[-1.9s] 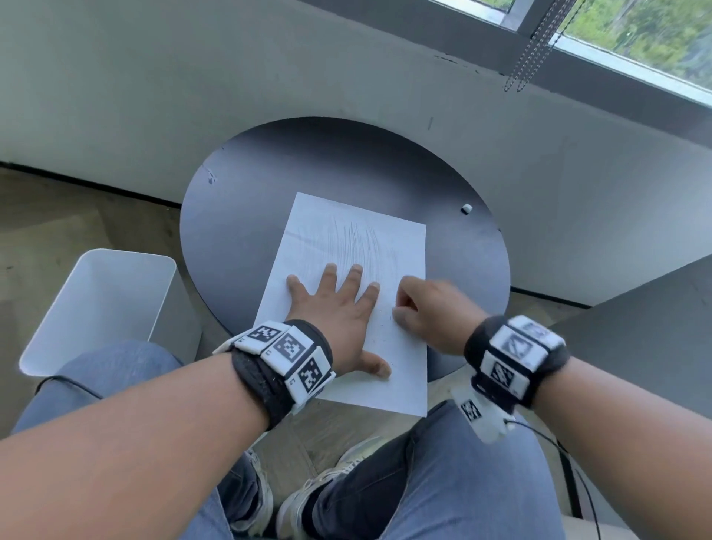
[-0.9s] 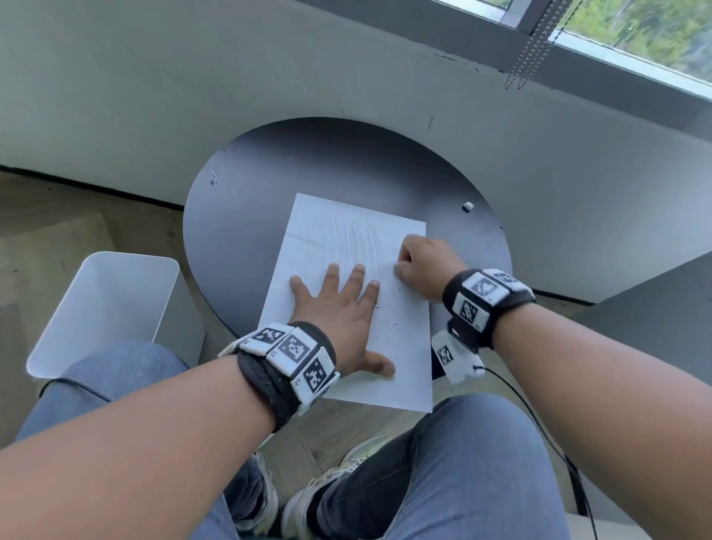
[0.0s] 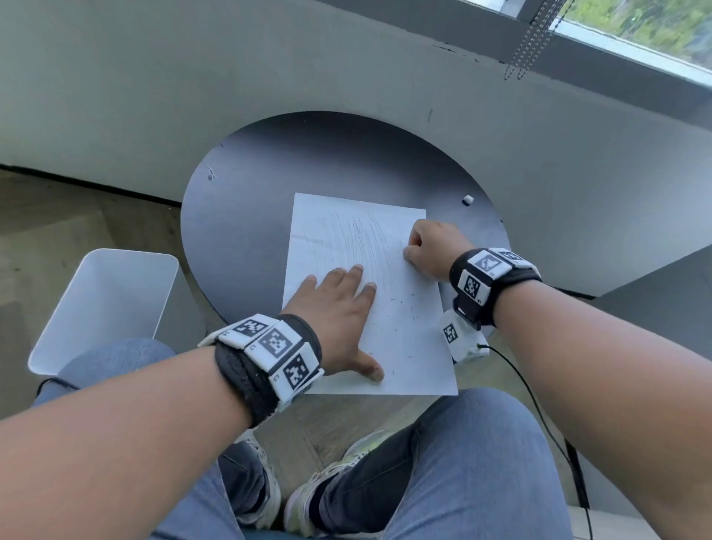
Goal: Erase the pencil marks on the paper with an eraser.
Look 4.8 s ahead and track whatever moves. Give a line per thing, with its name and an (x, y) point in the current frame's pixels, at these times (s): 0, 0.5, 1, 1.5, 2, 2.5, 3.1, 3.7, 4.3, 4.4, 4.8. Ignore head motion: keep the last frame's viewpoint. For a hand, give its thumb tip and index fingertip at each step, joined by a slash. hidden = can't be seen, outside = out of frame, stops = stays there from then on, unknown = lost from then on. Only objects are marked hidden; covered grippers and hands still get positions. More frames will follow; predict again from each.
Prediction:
left hand: (387, 373)/(372, 278) (383, 372)/(359, 275) (384, 375)/(359, 277) (386, 380)/(359, 280) (387, 378)/(358, 281) (386, 378)/(358, 280) (388, 376)/(356, 280) (359, 358)/(325, 268) (370, 354)/(328, 267) stops
right hand: (413, 247)/(415, 250) (397, 300)/(403, 304) (396, 300)/(402, 303) (409, 253)/(410, 256) (399, 261)/(402, 264) (384, 293)/(391, 298) (373, 304)/(381, 307) (386, 256)/(388, 260) (386, 246)/(388, 249) (383, 255)/(385, 259) (375, 275)/(376, 281)

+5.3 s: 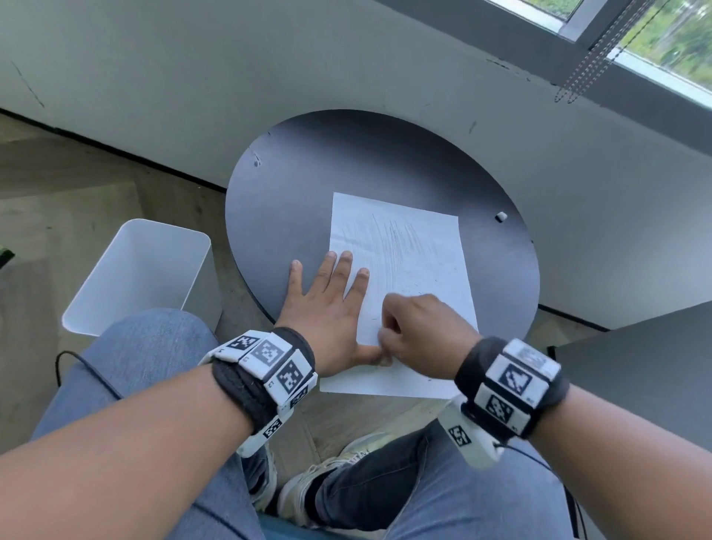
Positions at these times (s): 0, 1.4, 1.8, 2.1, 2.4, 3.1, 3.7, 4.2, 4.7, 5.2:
white paper sheet with pencil marks: (399, 294) (403, 295) (407, 292) (407, 293) (408, 292) (415, 304) stops
left hand: (395, 350)/(362, 266) (384, 358)/(359, 268) (388, 356)/(362, 268) (387, 355)/(362, 268) (387, 357)/(363, 269) (377, 350)/(354, 260) stops
right hand: (388, 328)/(395, 331) (388, 321)/(395, 324) (409, 248)/(407, 252) (385, 320)/(393, 323) (395, 257)/(395, 261) (396, 309)/(401, 315) (386, 316)/(390, 320) (386, 291)/(390, 297) (391, 253)/(391, 258) (370, 246)/(372, 249)

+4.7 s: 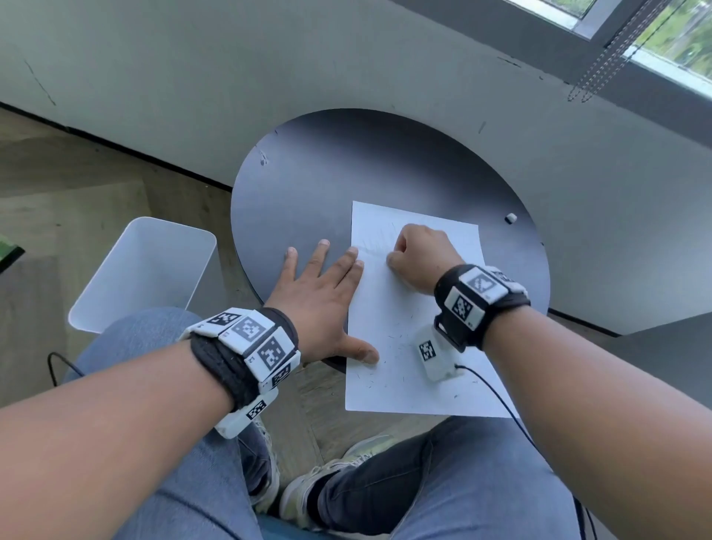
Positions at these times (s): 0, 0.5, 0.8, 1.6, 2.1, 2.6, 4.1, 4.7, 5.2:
left hand: (383, 354)/(358, 258) (381, 353)/(357, 258) (382, 355)/(359, 261) (382, 359)/(361, 265) (380, 360)/(362, 264) (379, 360)/(368, 268) (381, 362)/(375, 271) stops
right hand: (398, 254)/(398, 259) (377, 247)/(378, 250) (379, 286)/(384, 288) (382, 286)/(387, 290) (379, 250)/(384, 252) (383, 225)/(383, 229) (396, 242)/(399, 245) (400, 219)/(403, 222) (402, 243)/(403, 247)

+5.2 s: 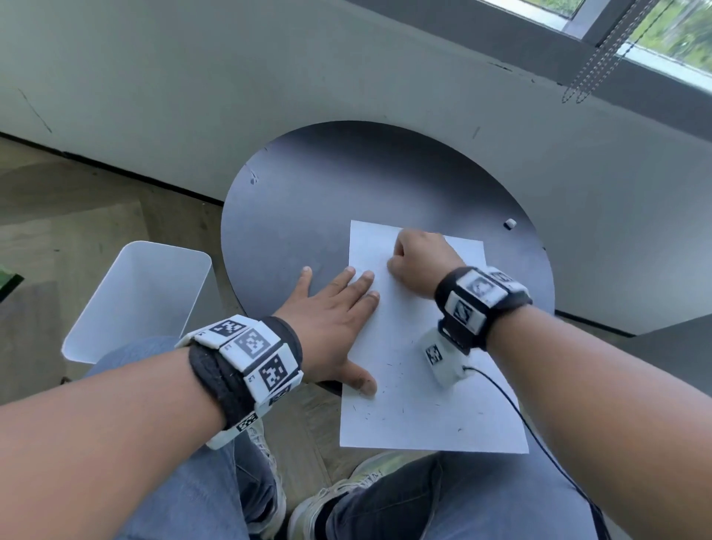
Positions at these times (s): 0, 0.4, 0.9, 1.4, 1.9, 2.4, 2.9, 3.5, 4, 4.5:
left hand: (379, 386)/(373, 289) (379, 388)/(382, 289) (378, 388)/(381, 290) (377, 388)/(383, 291) (381, 390)/(393, 294) (379, 391)/(395, 298) (378, 392)/(401, 303) (378, 390)/(404, 307) stops
right hand: (398, 257)/(401, 261) (410, 286)/(414, 290) (400, 235)/(401, 234) (406, 254)/(406, 255) (424, 306)/(428, 311) (421, 273)/(428, 278) (421, 238)/(430, 242) (425, 253)/(430, 259) (418, 292)/(422, 297) (435, 304)/(440, 310)

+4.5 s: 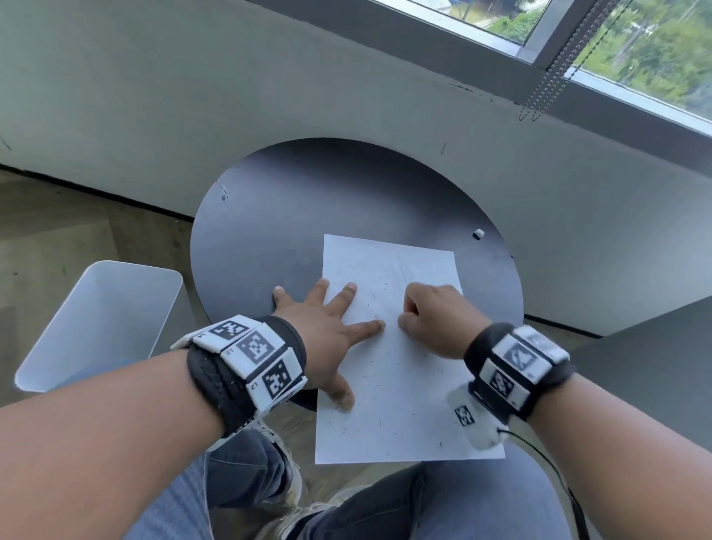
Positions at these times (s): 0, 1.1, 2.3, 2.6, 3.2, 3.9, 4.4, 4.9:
white paper sheet with pencil marks: (397, 342) (398, 341) (371, 351) stops
right hand: (409, 314)/(414, 319) (404, 259)/(405, 264) (400, 330)/(407, 335) (401, 260)/(400, 265) (395, 281)/(396, 286) (401, 287)/(402, 290) (407, 327)/(413, 331) (407, 263)/(405, 266)

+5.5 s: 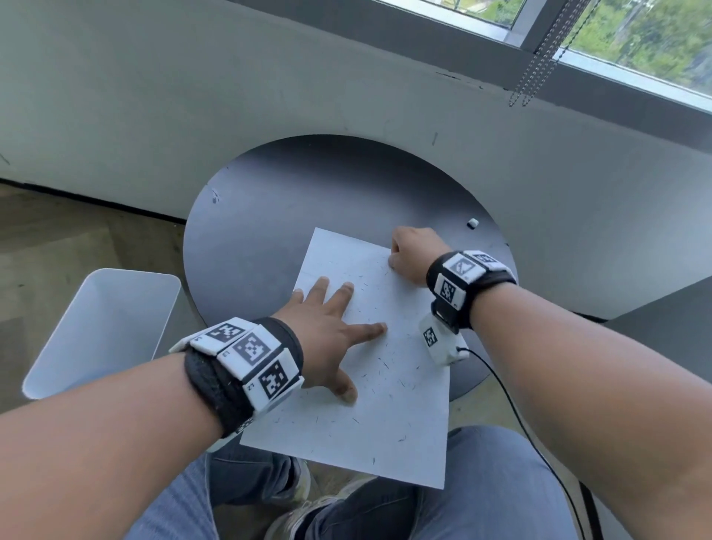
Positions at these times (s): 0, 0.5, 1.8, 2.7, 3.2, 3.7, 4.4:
left hand: (358, 395)/(386, 320) (357, 399)/(390, 324) (381, 393)/(385, 296) (379, 395)/(397, 306) (380, 395)/(398, 305) (370, 398)/(392, 307) (398, 369)/(385, 289)
right hand: (401, 255)/(401, 259) (409, 305)/(412, 310) (413, 331)/(420, 334) (418, 306)/(422, 311) (422, 305)/(426, 310) (429, 314)/(428, 320) (413, 302)/(422, 306)

